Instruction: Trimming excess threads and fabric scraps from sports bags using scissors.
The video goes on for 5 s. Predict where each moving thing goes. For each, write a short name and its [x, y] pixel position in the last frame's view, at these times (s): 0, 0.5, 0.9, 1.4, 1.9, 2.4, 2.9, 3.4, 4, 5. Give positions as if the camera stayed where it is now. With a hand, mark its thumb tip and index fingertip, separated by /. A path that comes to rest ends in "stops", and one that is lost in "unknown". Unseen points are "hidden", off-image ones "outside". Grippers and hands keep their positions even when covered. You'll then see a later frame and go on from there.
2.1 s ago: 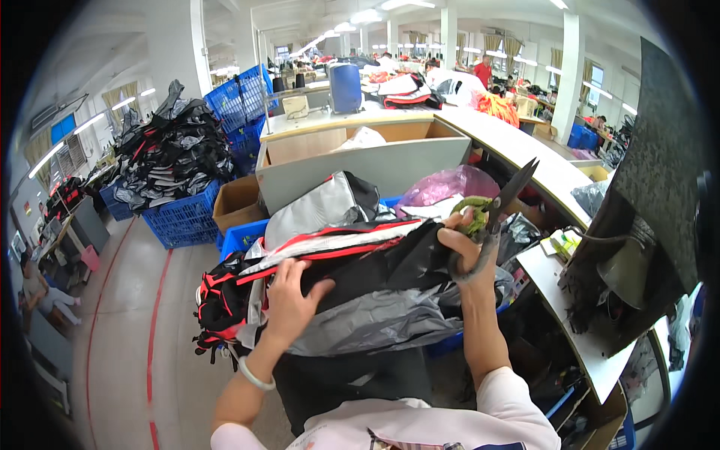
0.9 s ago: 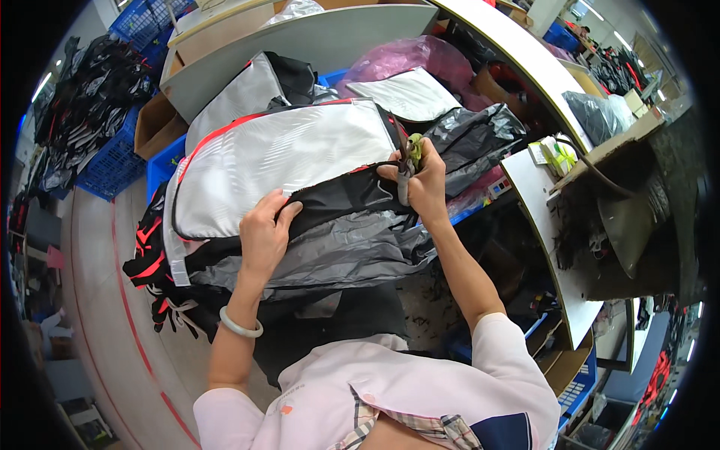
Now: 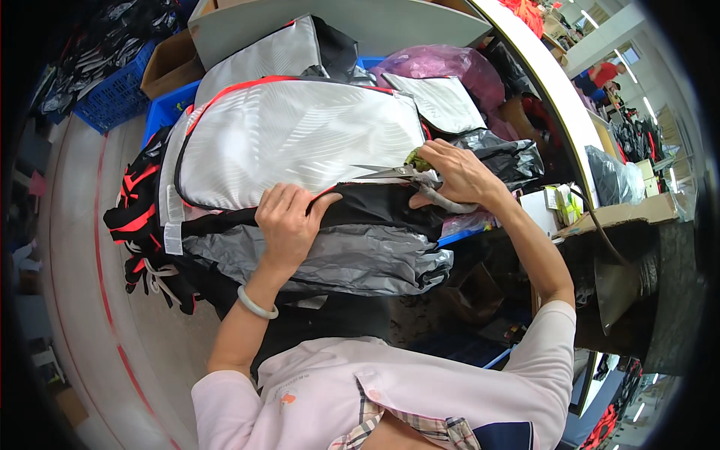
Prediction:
large scissors with green and grey wrapped handles: [407, 172] [391, 182] [439, 188] [437, 190] [435, 206] [339, 199] [328, 201] [300, 219] [320, 169] [336, 199]
inside-out silver and black sports bag with red trim: [309, 186] [303, 182] [320, 183] [324, 183] [310, 193] [281, 210] [296, 223] [294, 228] [288, 221] [285, 215]
left hand: [336, 196]/[310, 207] [337, 199]/[305, 207] [333, 198]/[301, 206] [333, 199]/[301, 208] [333, 204]/[306, 212] [240, 222]/[241, 214] [277, 236]/[268, 223] [263, 241]/[254, 229] [267, 226]/[258, 217] [266, 223]/[260, 216]
right hand: [412, 205]/[425, 161] [409, 216]/[417, 180] [449, 217]/[457, 176] [446, 220]/[454, 182] [440, 237]/[454, 214] [317, 222]/[328, 191] [315, 232]/[328, 205] [288, 232]/[306, 214] [302, 202]/[322, 181] [353, 234]/[367, 188]

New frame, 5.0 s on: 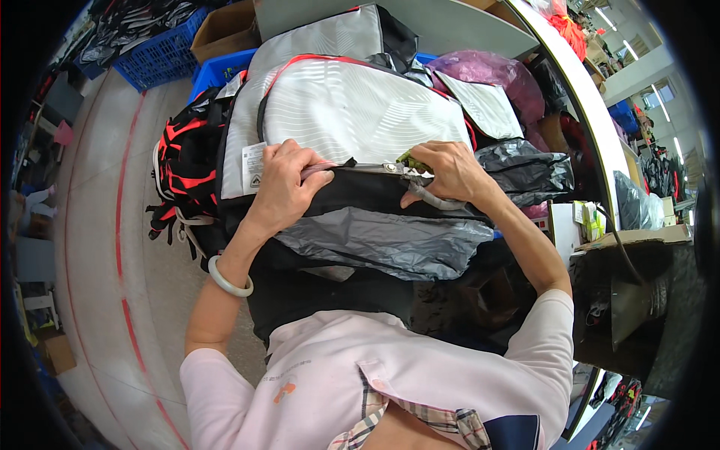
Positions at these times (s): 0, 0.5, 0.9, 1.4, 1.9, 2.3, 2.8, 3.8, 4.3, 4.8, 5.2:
large scissors with green and grey wrapped handles: [396, 169] [398, 168] [382, 171] [379, 174] [463, 151] [517, 196] [497, 152] [441, 65] [532, 271] [537, 213] [525, 200]
inside-out silver and black sports bag with red trim: [354, 169] [354, 169] [355, 168] [354, 169] [350, 176] [387, 153] [584, 86] [508, 125] stops
inside-out silver and black sports bag with red zipper: [338, 36] [338, 36] [338, 36] [338, 36] [338, 36] [338, 36] [338, 36] [318, 126] [352, 175] [346, 197] [362, 208]
left hand: [329, 178]/[323, 171] [327, 179]/[316, 164] [320, 179]/[303, 152] [323, 178]/[300, 146] [320, 217]/[307, 155] [319, 124]/[321, 114] unknown
right hand: [406, 204]/[425, 164] [404, 205]/[419, 165] [396, 212]/[399, 166] [386, 209]/[403, 171] [442, 172]/[467, 168] [505, 181]/[506, 186] [663, 194]/[665, 199] [418, 67]/[435, 67] [485, 255]/[518, 252] [517, 207]/[537, 208] [506, 204]/[517, 211]

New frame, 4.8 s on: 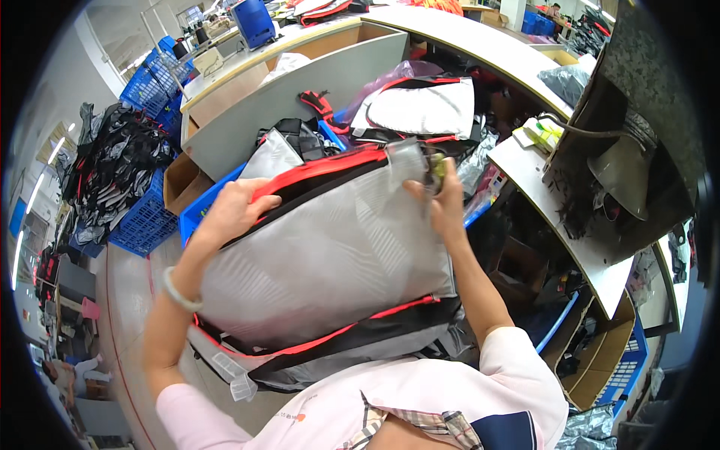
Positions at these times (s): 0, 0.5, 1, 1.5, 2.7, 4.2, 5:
large scissors with green and grey wrapped handles: [434, 174] [434, 172] [426, 152] [427, 157] [362, 161] [285, 187] [257, 201]
inside-out silver and black sports bag with red zipper: [332, 264] [351, 267] [354, 278] [354, 281] [359, 277] [350, 282] [353, 286]
left hand: [281, 198]/[277, 189] [329, 176]/[326, 178] [325, 184]/[324, 195] [321, 190]/[322, 199] [250, 225]/[247, 225] [232, 235]/[240, 233] [243, 238]/[248, 229]
right hand: [411, 185]/[432, 171] [417, 189]/[437, 185] [440, 171]/[438, 135] [432, 179]/[441, 150] [360, 183]/[374, 161] [301, 209]/[296, 165] [275, 208]/[259, 187]

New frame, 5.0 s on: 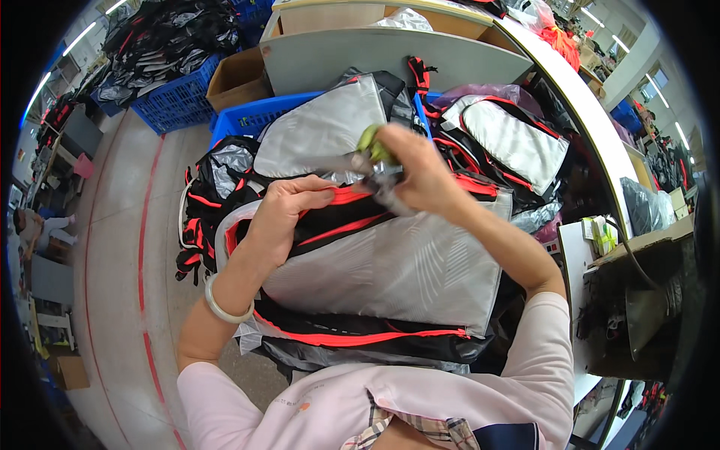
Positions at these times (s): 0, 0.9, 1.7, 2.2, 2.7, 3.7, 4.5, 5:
large scissors with green and grey wrapped handles: [366, 164] [406, 187] [403, 194] [397, 193] [477, 168] [542, 275] [496, 244] [495, 244]
inside-out silver and black sports bag with red zipper: [371, 270] [367, 275] [361, 274] [363, 273] [377, 260] [409, 273] [388, 257] [380, 258]
left hand: [326, 198]/[336, 190] [333, 224]/[340, 202] [334, 223]/[341, 205] [338, 221]/[342, 201] [335, 239]/[333, 182] [394, 254]/[394, 239] [396, 249]/[387, 243] [398, 253]/[389, 246]
right hand: [381, 183]/[381, 151] [427, 223]/[432, 177] [421, 233]/[430, 184] [414, 232]/[423, 186] [458, 185]/[480, 176] [488, 273]/[517, 258] [503, 271]/[516, 234] [509, 261]/[515, 226]

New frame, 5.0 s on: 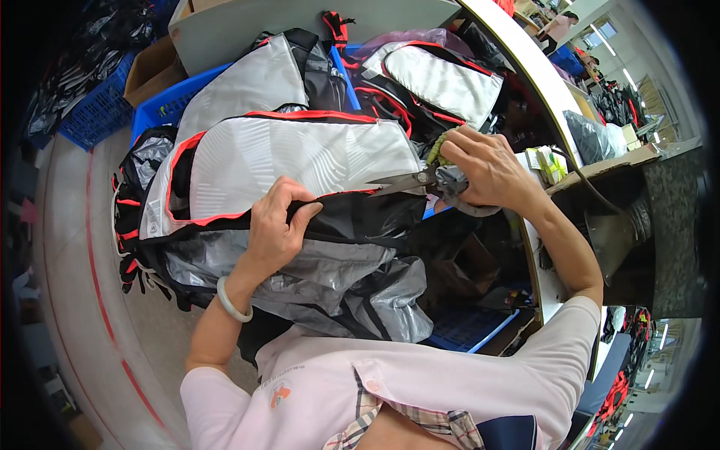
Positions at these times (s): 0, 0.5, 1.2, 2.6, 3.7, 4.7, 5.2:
large scissors with green and grey wrapped handles: [428, 178] [426, 184] [409, 188] [383, 216] [368, 219] [309, 207] [287, 207]
inside-out silver and black sports bag with red zipper: [298, 214] [298, 211] [290, 212] [289, 218] [286, 224] [270, 224] [260, 228]
left hand: [318, 205]/[306, 199] [317, 204]/[305, 199] [319, 205]/[308, 198] [294, 218]/[286, 206] [202, 237]/[201, 227] [228, 226]/[217, 228] [225, 230]/[211, 208]
right hand: [448, 195]/[448, 155] [443, 217]/[452, 170] [428, 221]/[441, 180] [378, 240]/[392, 210] [374, 246]/[385, 215] [318, 243]/[334, 199] [300, 243]/[320, 200]

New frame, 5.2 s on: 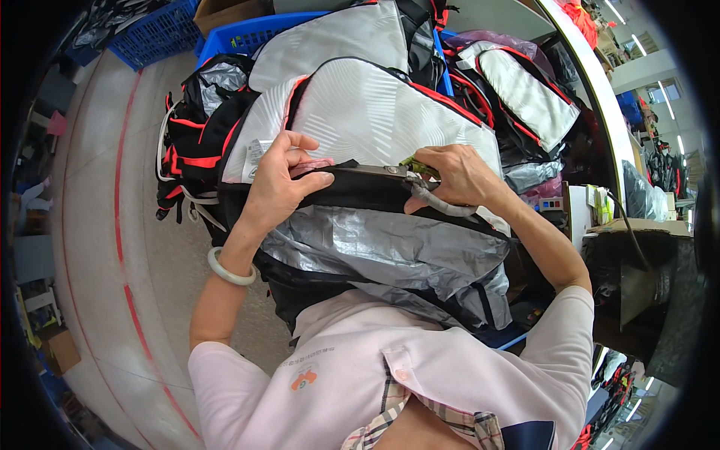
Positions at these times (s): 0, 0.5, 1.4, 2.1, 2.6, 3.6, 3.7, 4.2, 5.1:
large scissors with green and grey wrapped handles: [399, 172] [401, 175] [383, 168] [386, 160] [390, 165] [570, 110] [586, 117] [626, 140] [465, 78]
inside-out silver and black sports bag with red zipper: [371, 186] [373, 185] [364, 181] [365, 182] [366, 180] [521, 191] [626, 156] [577, 110] [599, 144]
left hand: [330, 177]/[316, 149] [322, 173]/[303, 144] [325, 177]/[298, 131] [324, 175]/[299, 125] [325, 172]/[302, 131] [415, 158]/[418, 113] [518, 41]/[533, 14] [409, 75]/[391, 38] outside
right hand: [407, 212]/[431, 175] [405, 212]/[429, 179] [391, 210]/[412, 169] [387, 202]/[415, 166] [401, 207]/[427, 165] [557, 114]/[561, 109] [621, 92]/[627, 93] [615, 138]/[622, 142] [451, 107]/[486, 96]

